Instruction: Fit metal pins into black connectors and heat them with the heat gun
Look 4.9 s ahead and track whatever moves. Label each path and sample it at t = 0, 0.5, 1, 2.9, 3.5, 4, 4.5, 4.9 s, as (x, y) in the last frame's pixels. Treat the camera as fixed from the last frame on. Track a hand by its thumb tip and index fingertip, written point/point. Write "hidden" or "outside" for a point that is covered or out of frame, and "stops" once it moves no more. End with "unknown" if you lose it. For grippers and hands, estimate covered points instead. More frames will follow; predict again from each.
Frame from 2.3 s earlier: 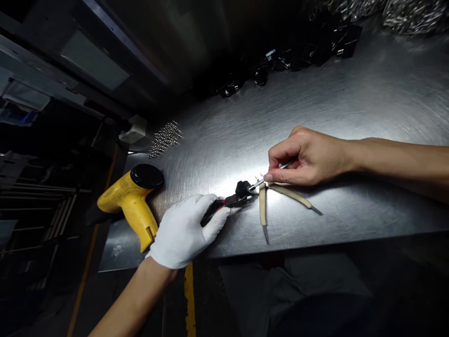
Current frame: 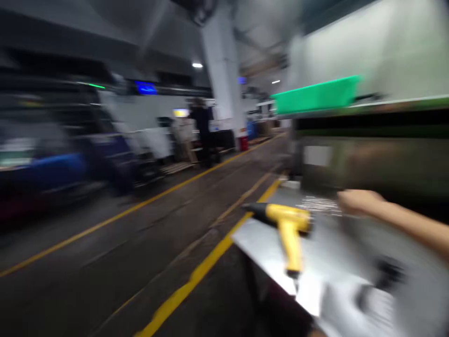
red and black pliers: hidden hidden (357, 267) hidden hidden hidden outside outside
metal hex key: hidden hidden (342, 232) outside stops

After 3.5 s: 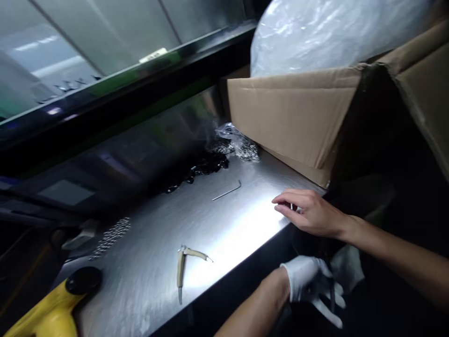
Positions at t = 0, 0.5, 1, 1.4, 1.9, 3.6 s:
red and black pliers: (332, 292) (247, 307) (137, 327) outside outside outside
black connector: hidden hidden (167, 229) (117, 297) (133, 303) outside
metal pin: hidden hidden (168, 225) (117, 291) (133, 296) outside
right hand: (278, 207)/(271, 206) (213, 171)/(214, 165) (164, 234)/(168, 219) (115, 303)/(121, 292) (125, 313)/(135, 300) unknown

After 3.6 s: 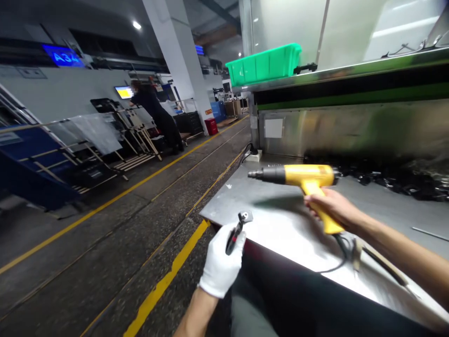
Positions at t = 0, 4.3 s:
red and black pliers: (234, 237) (269, 213)
black connector: (245, 217) (288, 209)
metal pin: (246, 215) (289, 206)
left hand: (243, 233)/(244, 228) (276, 221)/(278, 222)

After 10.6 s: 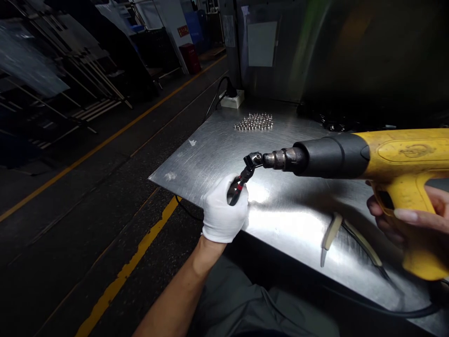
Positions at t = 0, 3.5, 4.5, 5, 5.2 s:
red and black pliers: (239, 185) (303, 180) (296, 179) (300, 182) (301, 183)
black connector: (253, 161) (328, 175) (317, 178) (322, 181) (323, 182)
metal hex key: hidden (407, 186) (351, 188) (354, 191) (355, 192)
yellow heat gun: (401, 155) (209, 141) stops
metal pin: (257, 157) hidden (323, 181) hidden hidden
left hand: (242, 186)/(245, 186) (318, 196)/(297, 188) (311, 190)/(298, 178) unknown
right hand: (390, 213)/(377, 196) (369, 165)/(360, 165) (363, 198)/(353, 196) unknown

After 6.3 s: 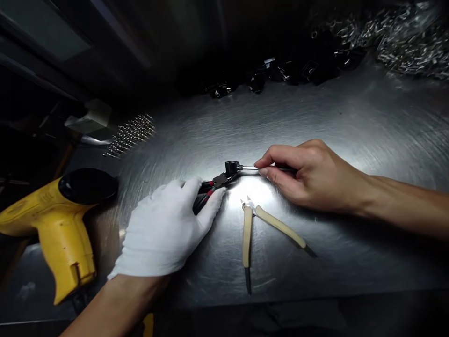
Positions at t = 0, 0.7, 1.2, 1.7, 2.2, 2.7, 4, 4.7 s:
red and black pliers: (210, 187) (212, 188) (214, 190) (213, 196) (214, 198) (215, 200) (213, 198) (210, 205)
black connector: (232, 168) (231, 168) (233, 170) (236, 178) (240, 181) (239, 182) (237, 179) (234, 182)
metal hex key: (263, 168) (264, 172) (265, 175) (273, 178) (275, 179) (272, 175) hidden (280, 190)
metal pin: (240, 168) (240, 168) (241, 169) (246, 180) (249, 182) (250, 182) hidden (256, 192)
left hand: (218, 194)/(198, 200) (220, 193)/(201, 202) (223, 195)/(201, 205) (221, 203)/(199, 208) (223, 207)/(200, 206) (223, 209)/(202, 204) (220, 204)/(200, 204) (210, 214)/(205, 204)
right hand: (268, 172)/(258, 172) (268, 175)/(258, 175) (269, 179)/(260, 177) (280, 182)/(270, 186) (281, 184)/(270, 186) (277, 182)/(269, 176) unknown

